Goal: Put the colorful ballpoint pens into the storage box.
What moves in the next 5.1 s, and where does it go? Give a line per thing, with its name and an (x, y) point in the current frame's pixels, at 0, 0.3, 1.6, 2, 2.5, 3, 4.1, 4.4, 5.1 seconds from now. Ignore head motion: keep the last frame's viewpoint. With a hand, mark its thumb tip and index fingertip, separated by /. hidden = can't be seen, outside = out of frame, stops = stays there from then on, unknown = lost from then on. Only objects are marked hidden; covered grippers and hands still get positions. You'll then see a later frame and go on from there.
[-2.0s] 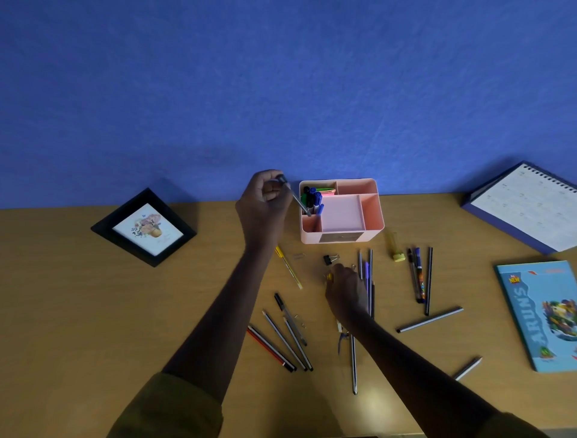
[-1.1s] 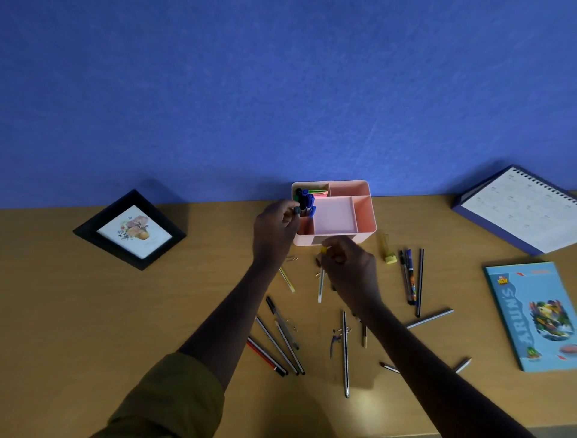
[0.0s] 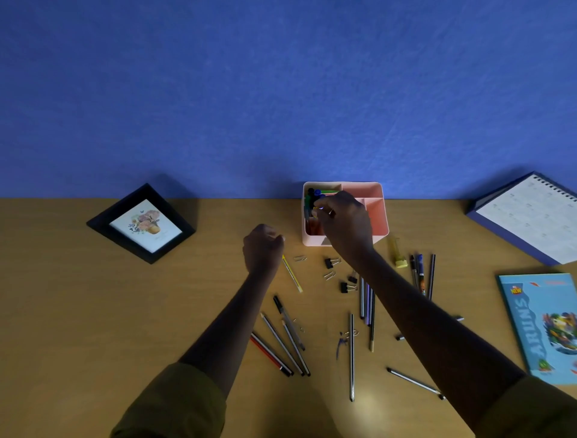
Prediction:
yellow-capped ballpoint pen: (290, 271) (290, 271) (293, 249) (305, 212) (307, 216) (307, 220) stops
purple ballpoint pen: (369, 299) (369, 299) (369, 299) (369, 299) (369, 294) (367, 292) (368, 272) (351, 224) (324, 224)
left hand: (280, 234)/(274, 232) (289, 242)/(277, 248) (283, 231)/(276, 224) (291, 194)/(286, 190) (301, 203)/(295, 199) (305, 216)/(299, 210) (273, 251)/(273, 252) (274, 258)/(275, 259) (271, 261)/(271, 262)
right hand: (320, 207)/(323, 203) (318, 207)/(321, 203) (381, 292)/(378, 291) (374, 284)/(375, 268) (367, 280)/(366, 257) (366, 274)/(363, 262) (373, 252)/(375, 253) (368, 210)/(366, 211) (330, 216)/(333, 215)

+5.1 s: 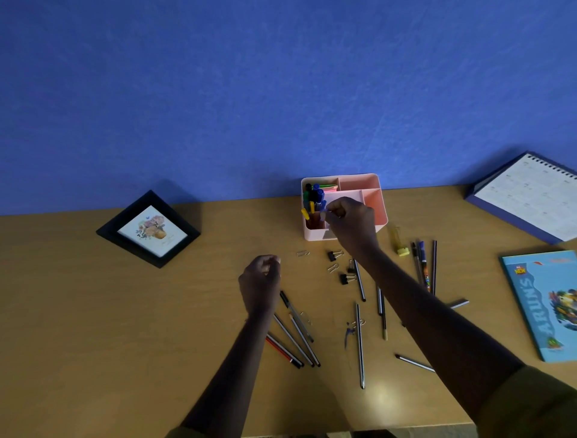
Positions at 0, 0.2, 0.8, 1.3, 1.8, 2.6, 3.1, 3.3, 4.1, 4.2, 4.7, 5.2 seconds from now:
black-capped clear ballpoint pen: (297, 316) (297, 316) (297, 316) (298, 319) (310, 277) (313, 218) (311, 219) (310, 218) (306, 215) stops
blue-capped orange patterned pen: (425, 265) (425, 265) (425, 265) (425, 265) (425, 265) (425, 265) (424, 267) (425, 268) (361, 203) (345, 198) (321, 211) (322, 210)
left hand: (274, 257)/(274, 258) (270, 258)/(272, 259) (283, 289)/(278, 298) (289, 294)/(284, 294) (295, 257)/(293, 251) (306, 211)/(302, 203) (309, 216)/(303, 208) (309, 215)/(302, 207) (298, 241)/(294, 236) (297, 245)/(293, 240) (294, 253)/(292, 251) (295, 256)/(295, 254)
right hand: (328, 209)/(331, 207) (332, 210)/(337, 204) (317, 308)/(318, 309) (318, 325)/(316, 327) (364, 311)/(360, 312) (435, 266)/(429, 265) (433, 247)/(428, 239) (433, 247)/(428, 242) (375, 187)/(381, 180) (357, 186)/(361, 178) (324, 210)/(329, 200) (366, 218)/(368, 215)

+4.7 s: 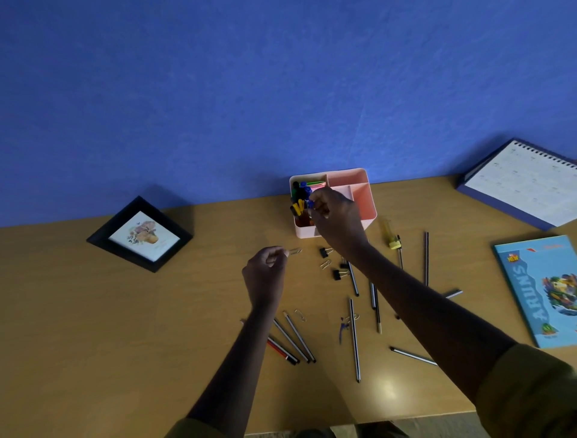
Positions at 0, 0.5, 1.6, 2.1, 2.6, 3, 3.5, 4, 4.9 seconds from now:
black ballpoint pen: (400, 254) hidden (376, 257) (341, 262) (301, 208) (301, 215) stops
left hand: (284, 251)/(282, 249) (286, 254)/(286, 253) (350, 247)/(347, 244) (330, 241)/(327, 237) (287, 194)/(282, 190) (294, 203)/(289, 198) (296, 210)/(290, 208) (304, 248)/(301, 248) (364, 240)/(366, 234)
right hand: (312, 207)/(315, 197) (353, 213)/(356, 211) (382, 267)/(381, 259) (347, 273)/(345, 260) (373, 286)/(371, 277) (379, 292)/(375, 288) (382, 292)/(378, 290) (394, 264)/(396, 257) (393, 241)/(400, 231)

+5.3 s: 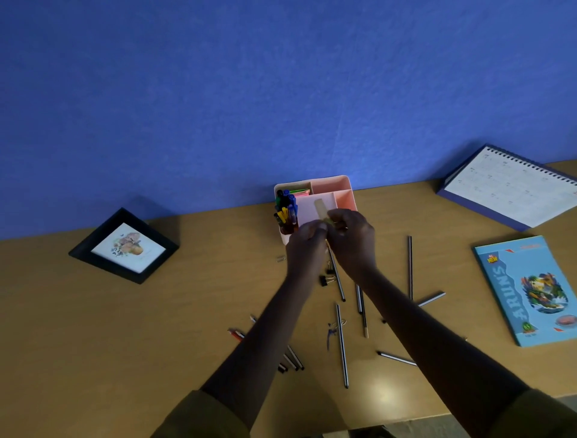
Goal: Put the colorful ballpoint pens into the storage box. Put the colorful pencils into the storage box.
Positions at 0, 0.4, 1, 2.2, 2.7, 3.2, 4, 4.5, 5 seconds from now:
translucent yellow highlighter: (324, 214) (302, 213) stops
black and silver striped pencil: (342, 345) (342, 345) (342, 345) (341, 350) (342, 328) (361, 217) (349, 193) (354, 187) (353, 189)
black and silver striped pencil: (409, 268) (409, 268) (409, 268) (409, 268) (409, 268) (421, 271) (421, 265) (406, 201) (374, 183)
left hand: (323, 226)/(330, 222) (300, 223)/(303, 220) (297, 231)/(299, 228) (344, 307)/(338, 310) (343, 291)/(340, 289) (356, 191)/(352, 184) (363, 175)/(356, 179) (367, 170)/(365, 166) (350, 166)/(346, 160)
right hand: (326, 222)/(334, 213) (304, 219)/(310, 213) (299, 219)/(305, 208) (385, 310)/(382, 304) (416, 269)/(418, 262) (415, 243)/(419, 249) (416, 249)/(411, 248) (413, 191)/(419, 186) (380, 175)/(385, 171)

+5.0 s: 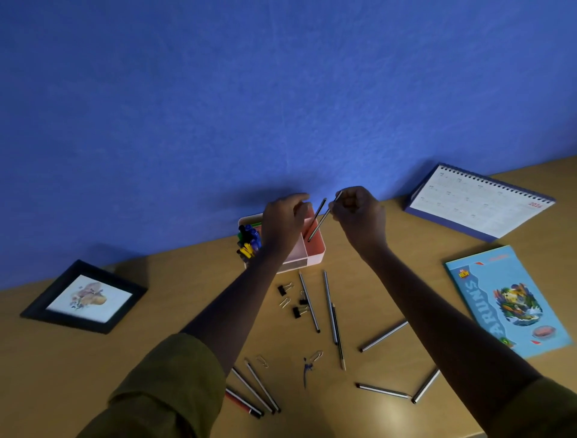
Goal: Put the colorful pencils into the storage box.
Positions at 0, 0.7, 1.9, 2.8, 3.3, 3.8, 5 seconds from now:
black and silver striped pencil: (330, 306) (330, 306) (334, 302) (312, 222) stops
black and silver striped pencil: (309, 302) (309, 302) (309, 302) (309, 302) (309, 302) (309, 302) (319, 315)
left hand: (305, 198)/(302, 191) (306, 278)/(305, 275) (341, 264)/(333, 265) (242, 301)/(242, 298) (256, 314)/(256, 314) (294, 282)/(290, 285) (312, 282)/(309, 283)
right hand: (335, 205)/(340, 200) (323, 216)/(329, 208) (347, 268)/(345, 265) (326, 199)/(323, 199) (327, 212)/(322, 218) (328, 208)/(328, 210) (412, 313)/(421, 314)

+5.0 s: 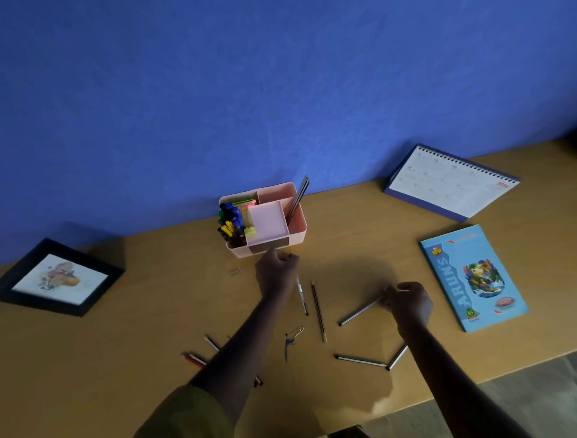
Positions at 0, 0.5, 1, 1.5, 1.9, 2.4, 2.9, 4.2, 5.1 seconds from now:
black and silver striped pencil: (300, 291) (298, 223) (295, 202) (295, 203) (294, 199) hidden hidden hidden hidden
black and silver striped pencil: (364, 308) (367, 314) (367, 315) (360, 287) (330, 207) (293, 198) stops
black pencil: (319, 312) (319, 312) (319, 312) (319, 312) (319, 312) (319, 312) (319, 312) (318, 271) (296, 196)
left hand: (294, 259)/(291, 260) (293, 201)/(289, 199) (295, 181)/(293, 179) (297, 186)/(294, 183) (289, 184)/(288, 184) (277, 225)/(276, 224) (280, 259)/(279, 256) (322, 262)/(315, 265) (204, 299)/(205, 299)
right hand: (389, 288)/(397, 289) (390, 293)/(394, 292) (389, 291)/(388, 290) (385, 265)/(389, 262) (357, 187)/(360, 183) (306, 182)/(306, 177) (303, 186)/(302, 182) (323, 258)/(321, 258) (311, 180)/(306, 183)

